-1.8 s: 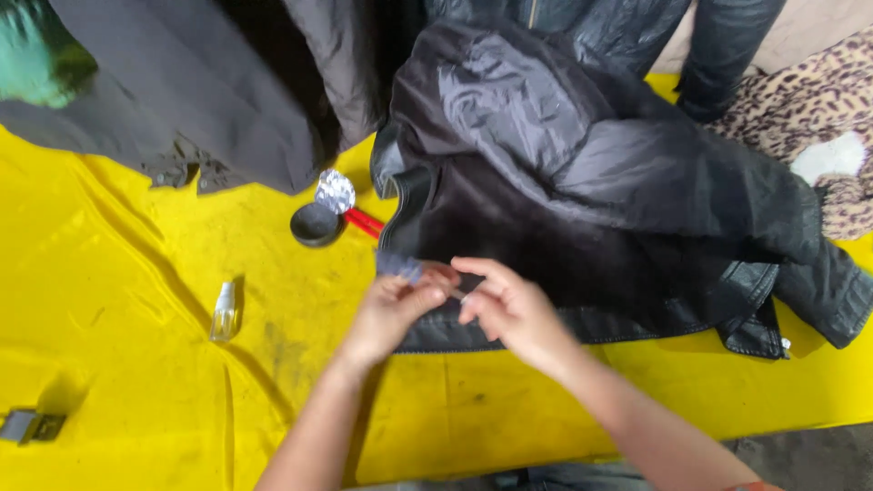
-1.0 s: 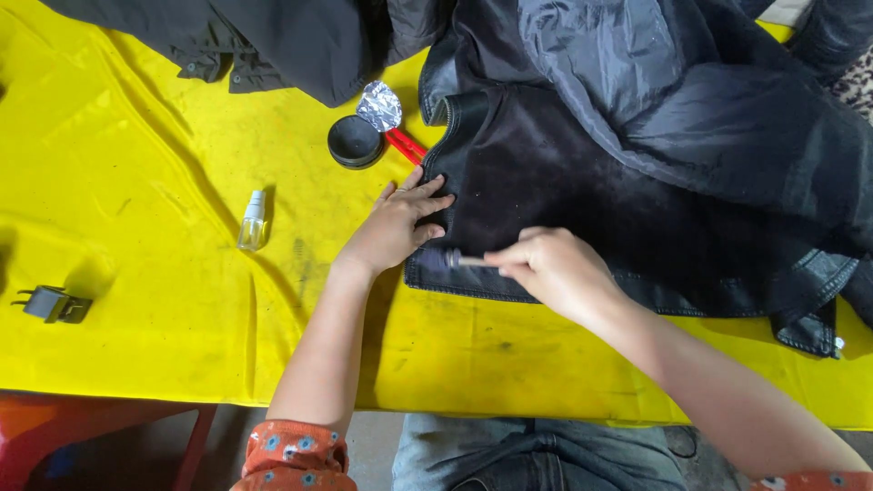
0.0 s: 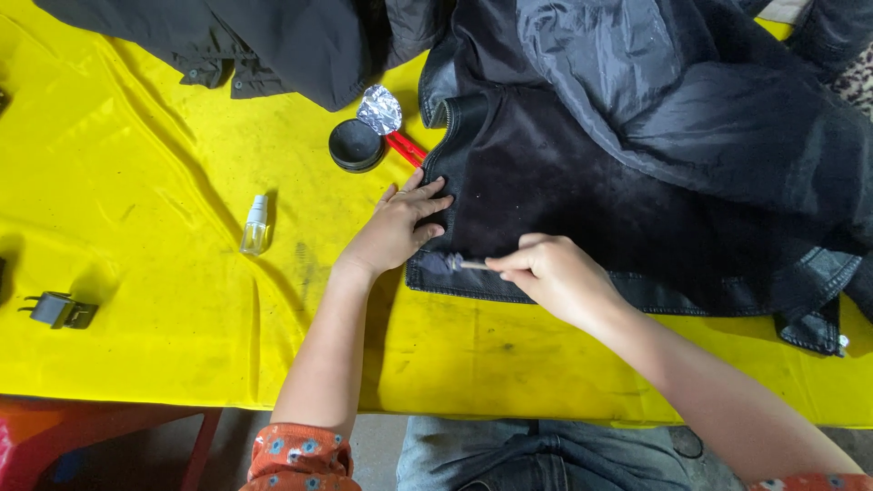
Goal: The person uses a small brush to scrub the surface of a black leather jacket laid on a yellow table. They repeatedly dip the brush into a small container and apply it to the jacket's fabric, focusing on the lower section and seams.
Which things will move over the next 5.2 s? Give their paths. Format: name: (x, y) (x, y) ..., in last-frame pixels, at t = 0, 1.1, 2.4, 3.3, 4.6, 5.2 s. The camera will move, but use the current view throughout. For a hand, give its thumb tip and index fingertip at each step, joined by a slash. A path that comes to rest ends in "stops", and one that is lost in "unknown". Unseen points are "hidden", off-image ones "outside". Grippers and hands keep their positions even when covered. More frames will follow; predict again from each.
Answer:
wooden stick brush with gray cloth tip: (480, 266) (505, 276) (480, 276) (476, 285) (534, 293) (567, 296)
right hand: (508, 277)/(489, 268) (531, 288)/(512, 278) (507, 287)/(488, 278) (502, 291)/(485, 282) (565, 301)/(546, 287) (602, 305)/(582, 293)

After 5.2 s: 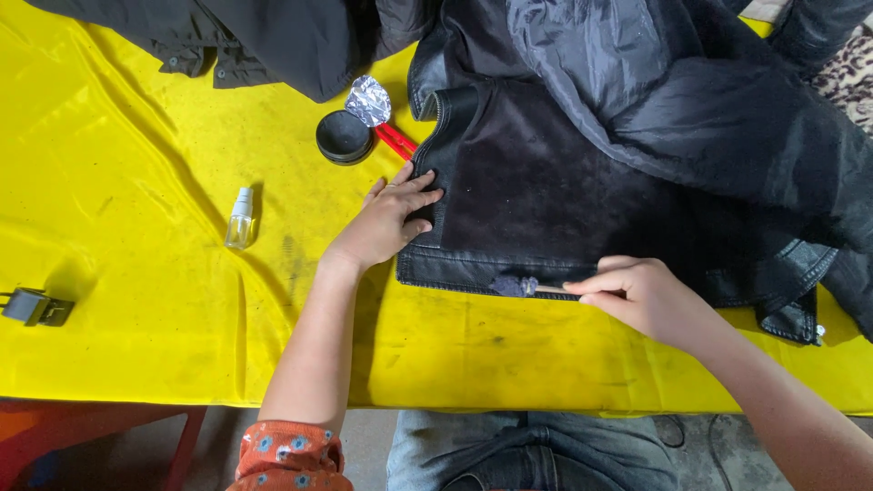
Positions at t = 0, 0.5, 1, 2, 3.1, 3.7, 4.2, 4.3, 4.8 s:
wooden stick brush with gray cloth tip: (555, 289) (578, 293) (552, 281) (452, 271) (482, 283) (537, 295) (581, 295) (592, 290) (620, 298)
left hand: (430, 227)/(443, 196) (430, 227)/(446, 191) (430, 227)/(444, 196) (429, 229)/(444, 196) (429, 230)/(445, 197) (456, 259)/(465, 203) stops
right hand: (590, 298)/(570, 287) (613, 301)/(591, 286) (583, 296)/(564, 286) (477, 278)/(463, 270) (511, 287)/(494, 280) (571, 301)/(549, 292) (616, 302)/(592, 290) (625, 297)/(601, 284) (653, 307)/(629, 291)

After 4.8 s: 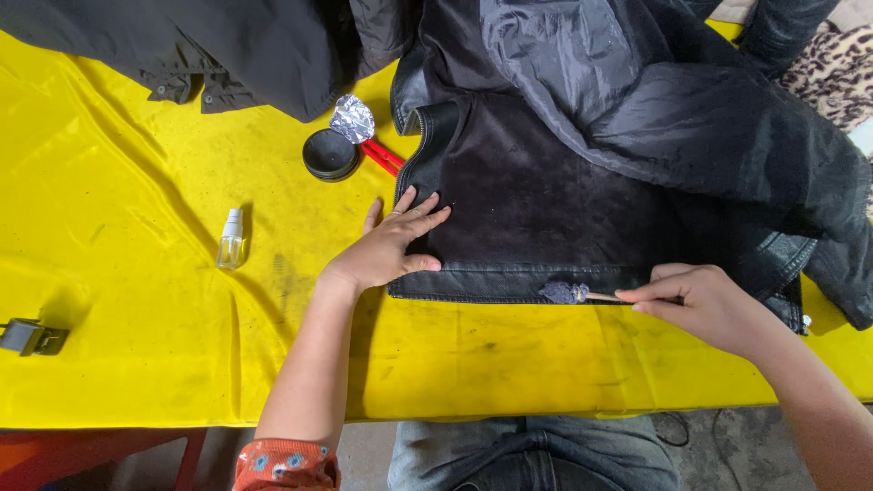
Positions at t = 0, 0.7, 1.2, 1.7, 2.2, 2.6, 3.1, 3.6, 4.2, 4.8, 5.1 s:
wooden stick brush with gray cloth tip: (607, 297) (596, 289) (571, 297) (517, 298) (460, 283) (450, 295) (449, 280) (484, 274) (546, 297) (577, 288) (562, 337)
left hand: (444, 266)/(453, 212) (446, 265)/(453, 213) (444, 265)/(453, 213) (444, 268)/(449, 212) (431, 242)/(445, 211) (425, 236)/(443, 211) (434, 229)/(443, 210) (436, 230)/(442, 210) (438, 235)/(444, 212) stops
right hand: (639, 305)/(615, 290) (629, 303)/(604, 287) (601, 301)/(578, 289) (549, 302)/(529, 293) (488, 290)/(471, 285) (477, 297)/(461, 293) (477, 288)/(461, 282) (510, 286)/(494, 276) (580, 308)/(562, 297) (608, 299)/(583, 285) (592, 339)/(570, 328)

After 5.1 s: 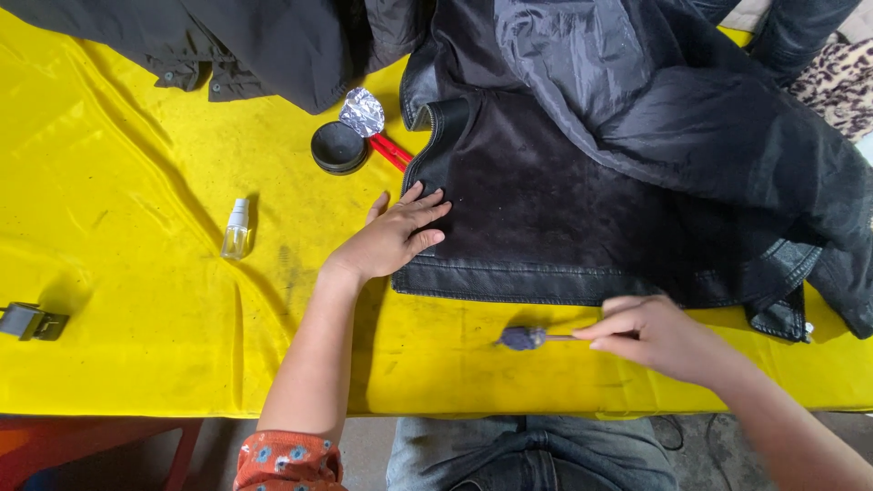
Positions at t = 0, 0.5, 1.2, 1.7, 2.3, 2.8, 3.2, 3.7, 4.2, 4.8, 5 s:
wooden stick brush with gray cloth tip: (565, 337) (539, 199) (372, 171) (323, 162) (509, 327) (478, 329) (566, 324) (581, 333) (573, 336) (433, 333) (515, 334)
left hand: (444, 234)/(455, 207) (483, 247)/(516, 220) (388, 204)/(401, 184) (302, 144)/(323, 170) (522, 374)/(513, 353) (497, 345)/(496, 327) (583, 353)/(576, 341) (606, 362)/(593, 360) (600, 362)/(588, 362) (452, 350)/(456, 348) (540, 369)/(534, 361)
right hand: (595, 339)/(573, 328) (542, 232)/(544, 184) (526, 220)/(513, 210) (558, 219)/(551, 209) (534, 246)/(528, 214) (545, 235)/(529, 213) (552, 232)/(532, 215) (558, 230)/(536, 215) stops

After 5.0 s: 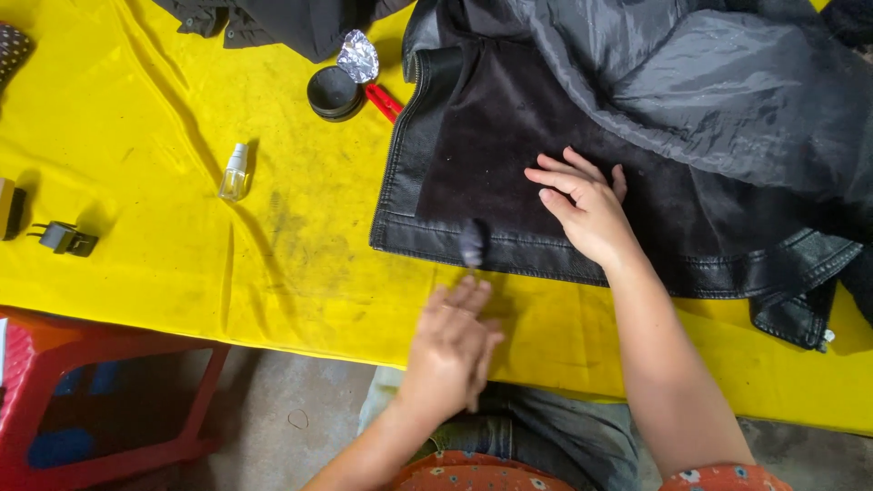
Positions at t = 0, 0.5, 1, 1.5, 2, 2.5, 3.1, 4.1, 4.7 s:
wooden stick brush with gray cloth tip: (472, 292) (406, 283) (368, 278) (395, 281) (450, 289) (550, 309) (355, 277) (450, 288) (479, 289)
left hand: (490, 329)/(488, 321) (416, 313)/(426, 317) (371, 300)/(385, 297) (398, 307)/(409, 315) (467, 333)/(469, 324) (584, 365)/(567, 361) (354, 294)/(376, 307) (477, 330)/(468, 336) (500, 335)/(499, 323)

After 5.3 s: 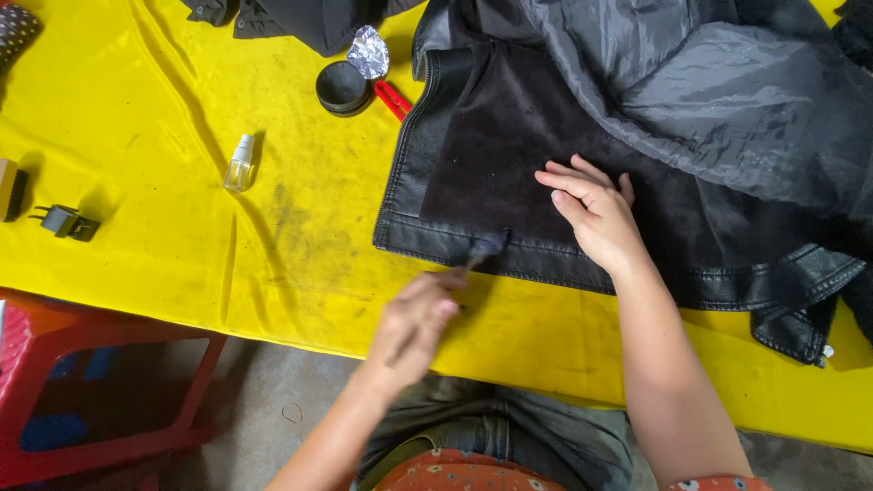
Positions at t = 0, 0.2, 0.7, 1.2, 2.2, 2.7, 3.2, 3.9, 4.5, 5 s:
wooden stick brush with gray cloth tip: (454, 282) (367, 274) (520, 298) (423, 277) (337, 199) (322, 116) (436, 233) (477, 289) (489, 291) (541, 307)
left hand: (454, 304)/(459, 322) (363, 285)/(377, 305) (555, 361)/(538, 356) (433, 314)/(458, 311) (328, 220)/(350, 209) (315, 101)/(330, 103) (421, 266)/(438, 261) (497, 320)/(487, 317) (500, 322)/(494, 324) (557, 348)/(548, 347)

